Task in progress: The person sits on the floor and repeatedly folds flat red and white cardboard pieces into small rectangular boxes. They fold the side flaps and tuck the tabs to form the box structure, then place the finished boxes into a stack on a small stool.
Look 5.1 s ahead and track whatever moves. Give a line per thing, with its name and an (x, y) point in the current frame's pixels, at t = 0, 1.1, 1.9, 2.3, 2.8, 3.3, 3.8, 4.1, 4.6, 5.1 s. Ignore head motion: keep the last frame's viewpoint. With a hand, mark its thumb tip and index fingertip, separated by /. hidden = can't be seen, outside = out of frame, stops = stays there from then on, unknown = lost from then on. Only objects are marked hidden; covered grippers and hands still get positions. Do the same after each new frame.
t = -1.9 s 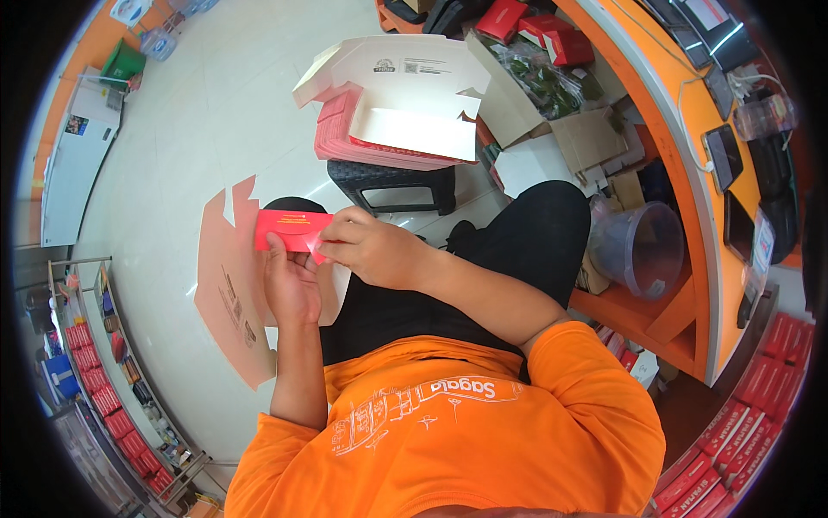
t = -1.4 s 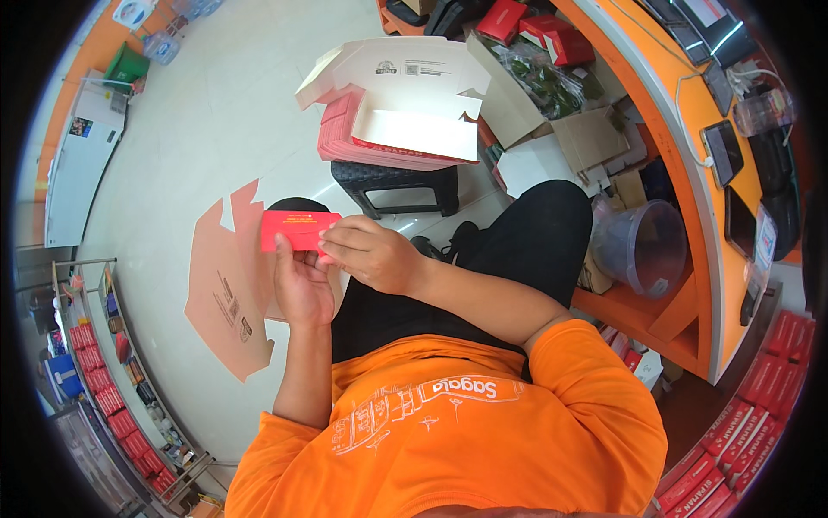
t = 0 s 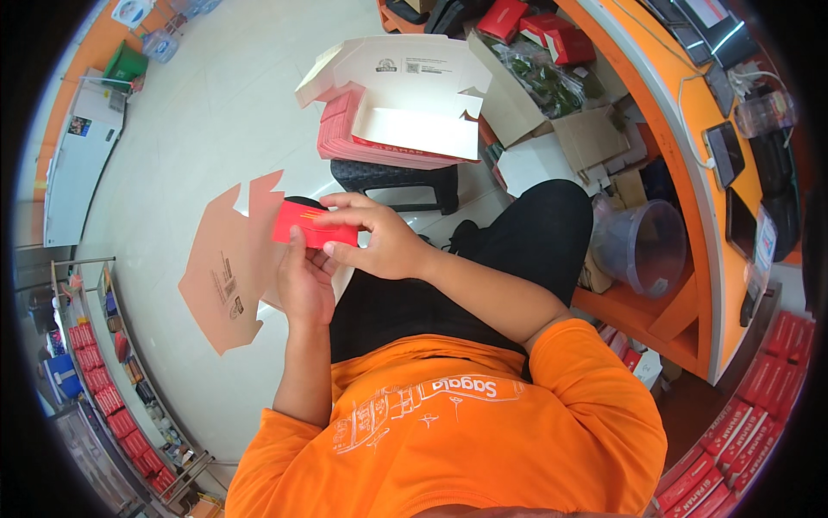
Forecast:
red and white cardboard food box: (285, 253) (343, 302) (312, 233) (317, 238) (317, 245) (299, 265) (302, 255) (309, 228) (424, 240) (422, 248)
left hand: (290, 228)/(314, 215) (349, 304)/(359, 298) (311, 288)/(286, 260) (316, 290)/(304, 260) (325, 292)/(318, 264) (244, 266)/(231, 227) (209, 244)/(231, 233) (232, 232)/(237, 214) (364, 205)/(377, 196) (376, 210)/(382, 205)
right hand: (332, 252)/(324, 220) (384, 294)/(354, 282) (339, 227)/(340, 198) (335, 235)/(339, 203) (335, 252)/(329, 221) (343, 292)/(316, 247) (373, 274)/(340, 236) (382, 262)/(358, 210) (512, 254)/(479, 209) (484, 201)/(455, 181)

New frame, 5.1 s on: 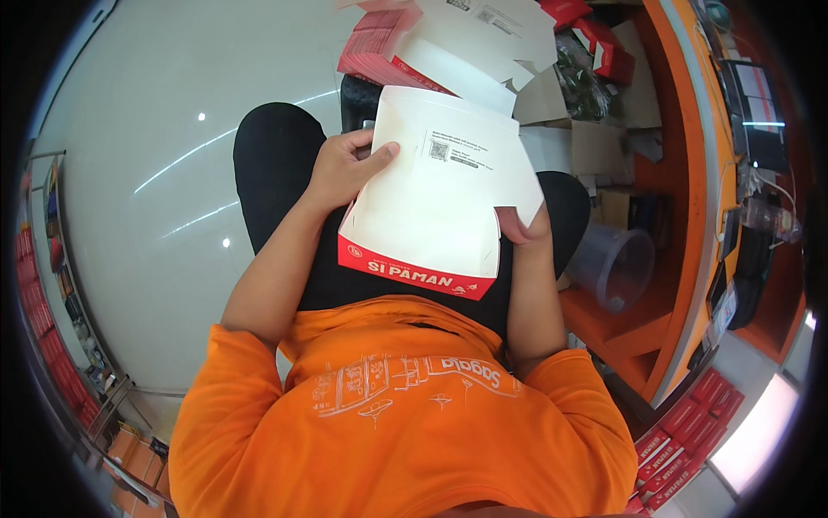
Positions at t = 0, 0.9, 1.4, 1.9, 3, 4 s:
red and white cardboard food box: (433, 205) (420, 240) (361, 250) (281, 255) (376, 202) (394, 90)
left hand: (394, 148)/(397, 143) (374, 180)/(401, 127) (311, 202)/(325, 150) (248, 233)/(245, 192) (320, 149)/(339, 97) (301, 117)/(366, 80)
right hand: (520, 179)/(490, 145) (457, 186)/(465, 147) (565, 145)/(557, 133) (603, 132)/(622, 133) (509, 173)/(500, 130) (403, 162)/(458, 92)

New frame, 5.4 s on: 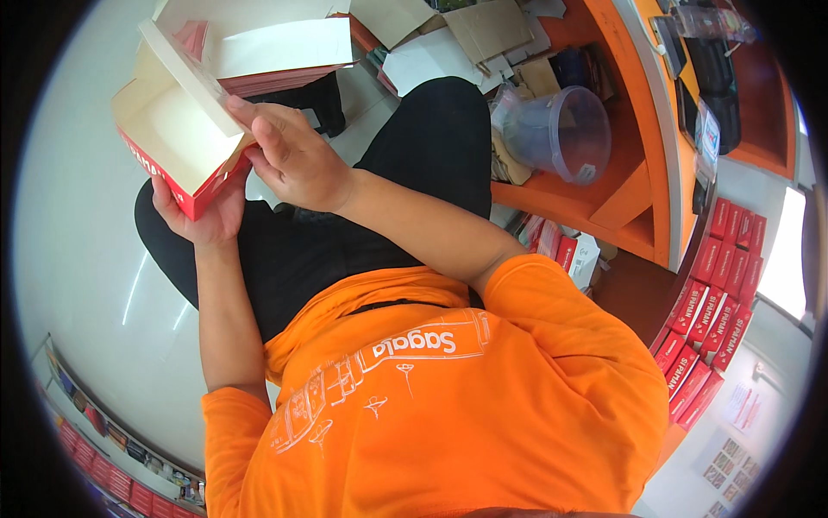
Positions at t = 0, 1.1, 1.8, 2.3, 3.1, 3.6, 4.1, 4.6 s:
red and white cardboard food box: (185, 127) (296, 78) (289, 104) (287, 103) (329, 118) (393, 65) (537, 32) (537, 32)
red and white cardboard food box: (278, 32) (278, 32) (278, 32) (278, 32) (278, 32) (278, 32) (278, 32) (271, 14)
left hand: (149, 175)/(176, 118) (181, 156)/(166, 120) (220, 171)/(199, 157) (250, 168)/(190, 117) (252, 152)/(238, 118) (268, 153)/(254, 114) (282, 139)/(275, 120) (259, 131)/(262, 120)
right hand: (242, 161)/(219, 135) (364, 52)/(339, 31) (371, 49)/(333, 51) (365, 49)/(333, 40) (392, 123)/(384, 81) (463, 77)/(445, 57) (319, 68)/(317, 48) (337, 43)/(327, 40)

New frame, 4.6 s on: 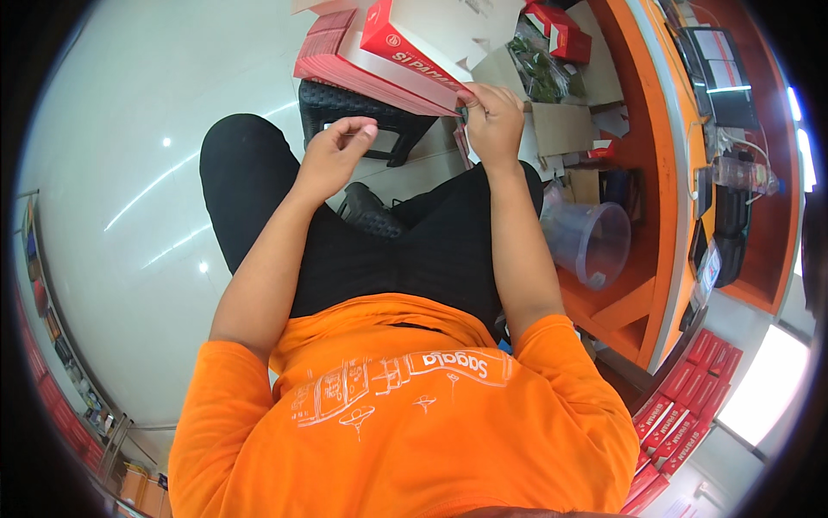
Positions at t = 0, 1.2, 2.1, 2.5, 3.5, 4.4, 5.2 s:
red and white cardboard food box: (427, 41) (431, 180) (404, 160) (404, 156) (414, 164) (417, 170) (431, 153)
left hand: (372, 132)/(372, 124) (385, 179)/(385, 131) (437, 170)/(431, 183) (420, 171)/(431, 162) (438, 189)/(462, 187) (430, 208)/(453, 215) (418, 154)/(449, 148)
right hand: (466, 97)/(461, 90) (447, 204)/(443, 187) (464, 212)/(450, 188) (436, 237)/(478, 199) (454, 234)/(454, 201) (447, 251)/(463, 223) (476, 225)/(479, 207)

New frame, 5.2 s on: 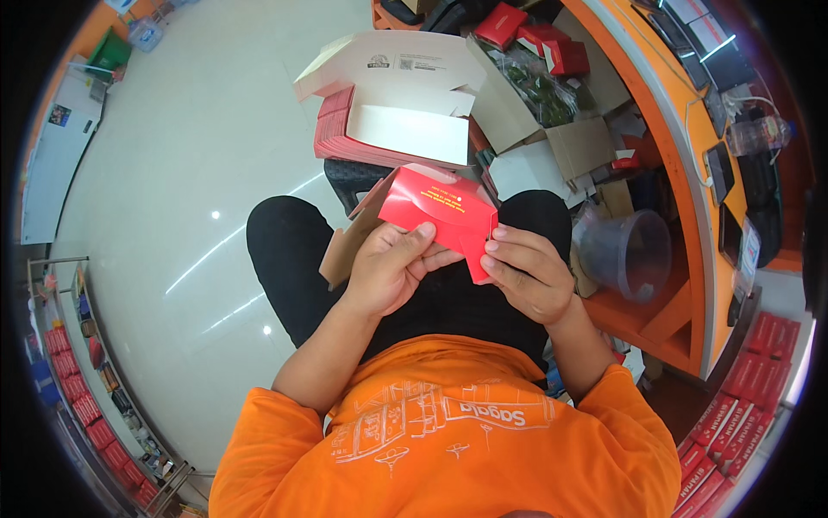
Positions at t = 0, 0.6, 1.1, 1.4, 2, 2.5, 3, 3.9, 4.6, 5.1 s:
red and white cardboard food box: (427, 220) (444, 217) (434, 231) (467, 299) (492, 246) (472, 249) (480, 257) (497, 264) (487, 277) (489, 291)
left hand: (422, 220)/(452, 206) (445, 233)/(470, 219) (448, 246)/(450, 232) (477, 343)/(480, 327) (474, 244)/(477, 250) (470, 247)/(471, 246) (412, 189)/(414, 192) (445, 219)/(449, 196) (450, 223)/(455, 207) (460, 237)/(465, 214)
right hand: (490, 271)/(486, 257) (484, 262)/(488, 247) (482, 283)/(472, 262) (510, 284)/(488, 257) (506, 250)/(513, 227) (482, 273)/(486, 242) (519, 296)/(518, 252) (542, 287)/(546, 250) (601, 271)/(534, 230) (547, 264)/(525, 226)

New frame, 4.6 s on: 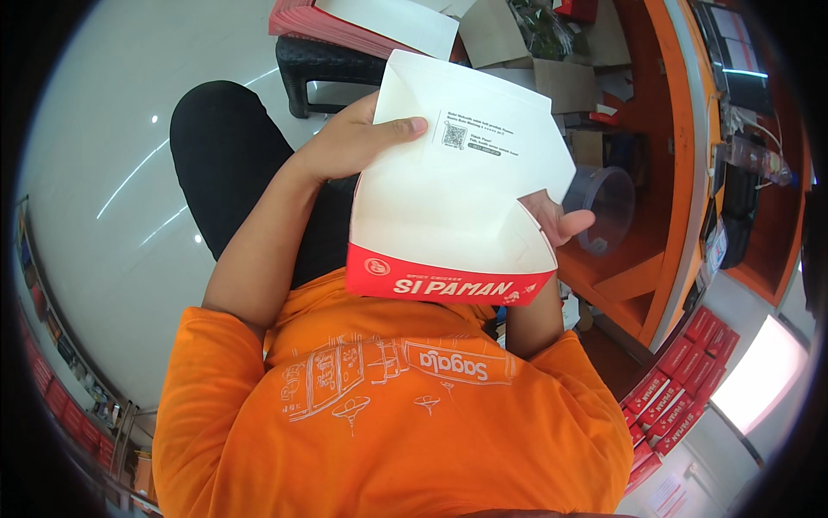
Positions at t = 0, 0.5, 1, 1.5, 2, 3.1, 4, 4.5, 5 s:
red and white cardboard food box: (459, 194) (458, 210) (447, 221) (437, 186) (389, 105) (396, 76) (390, 84) (433, 90) (448, 115)
left hand: (427, 121)/(431, 106) (436, 140)/(441, 116) (414, 172)/(453, 105) (360, 99)/(407, 85) (330, 91)/(386, 76) (327, 80)/(375, 57) (328, 80)/(392, 62) (345, 88)/(388, 71) (407, 95)/(396, 57)
right hand: (588, 216)/(522, 151) (533, 194)/(509, 146) (489, 184)/(511, 129) (507, 161)/(525, 118) (433, 185)/(423, 141) (425, 177)/(456, 172) (427, 178)/(447, 130) (432, 172)/(521, 131) (508, 129)/(477, 117)

